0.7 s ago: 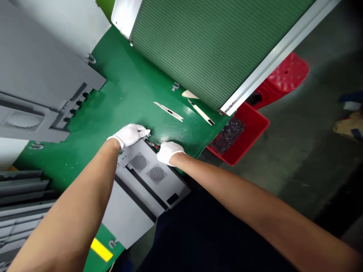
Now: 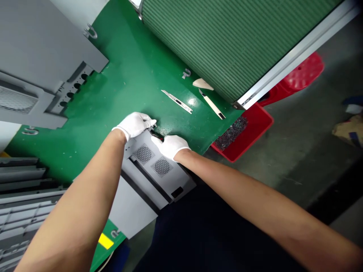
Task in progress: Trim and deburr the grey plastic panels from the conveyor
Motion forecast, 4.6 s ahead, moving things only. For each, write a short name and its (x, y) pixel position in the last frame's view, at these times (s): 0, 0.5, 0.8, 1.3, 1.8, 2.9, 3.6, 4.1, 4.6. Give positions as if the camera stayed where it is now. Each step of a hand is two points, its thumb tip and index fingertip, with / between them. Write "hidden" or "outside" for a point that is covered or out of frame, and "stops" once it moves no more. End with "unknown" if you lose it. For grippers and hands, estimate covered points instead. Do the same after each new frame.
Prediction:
grey plastic panel with vents: (143, 184) (142, 183) (141, 183) (142, 183) (141, 183) (127, 182) hidden hidden (145, 170)
black and red cutting pliers: (158, 136) (158, 136) (158, 135) (158, 134) (157, 133) hidden hidden (220, 163) (207, 171)
left hand: (158, 123)/(150, 129) (157, 123)/(149, 129) (157, 122)/(151, 128) (155, 121)/(150, 128) (155, 121)/(149, 128) (199, 132)/(195, 137) unknown
right hand: (150, 141)/(164, 146) (151, 137)/(164, 145) (151, 136)/(164, 145) (152, 134)/(164, 142) (151, 134)/(163, 142) (211, 150)/(208, 166) (228, 169)/(223, 184) (224, 165)/(218, 180) (213, 172)/(212, 180)

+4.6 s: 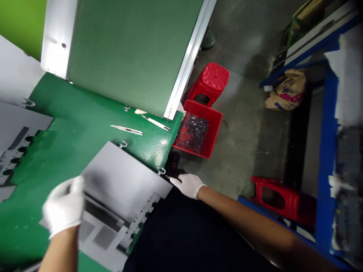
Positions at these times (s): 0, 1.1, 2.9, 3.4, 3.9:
grey plastic panel with vents: (111, 204) (119, 200) (114, 202) (119, 202) (121, 200)
black and red cutting pliers: (170, 179) (169, 175) (169, 172) (177, 169) (153, 159)
left hand: (98, 180)/(102, 180) (169, 168)/(161, 173) (166, 159)/(157, 164) (131, 134)/(125, 136) (134, 146)/(129, 151)
right hand: (171, 178)/(179, 185) (165, 179)/(174, 182) (169, 170)/(176, 176) (178, 169)/(182, 180) (150, 160)/(159, 169)

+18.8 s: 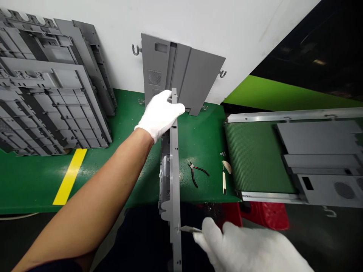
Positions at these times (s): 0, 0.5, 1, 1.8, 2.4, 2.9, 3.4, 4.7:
grey plastic panel with vents: (173, 181) (173, 182) (170, 175) (166, 162) (169, 164) (170, 166) (172, 167) (173, 167)
slim silver utility knife: hidden hidden (182, 212) (182, 109) (181, 110) (183, 110) (185, 113) (186, 115)

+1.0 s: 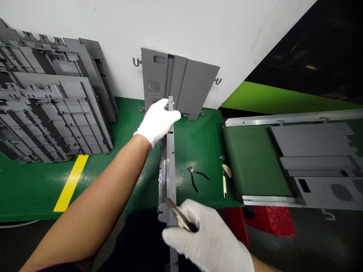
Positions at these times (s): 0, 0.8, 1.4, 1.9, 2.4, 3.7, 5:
grey plastic panel with vents: (169, 179) (164, 165) (167, 168) (168, 169) (170, 170) (171, 171) (171, 176)
slim silver utility knife: (180, 215) (179, 116) (178, 116) (180, 116) (182, 119) (183, 121) (191, 192)
right hand: (170, 233)/(184, 233) (182, 112)/(190, 130) (179, 116)/(196, 128) (181, 117)/(197, 128) (183, 117)/(201, 129) (185, 120)/(203, 130) (200, 190)/(214, 213)

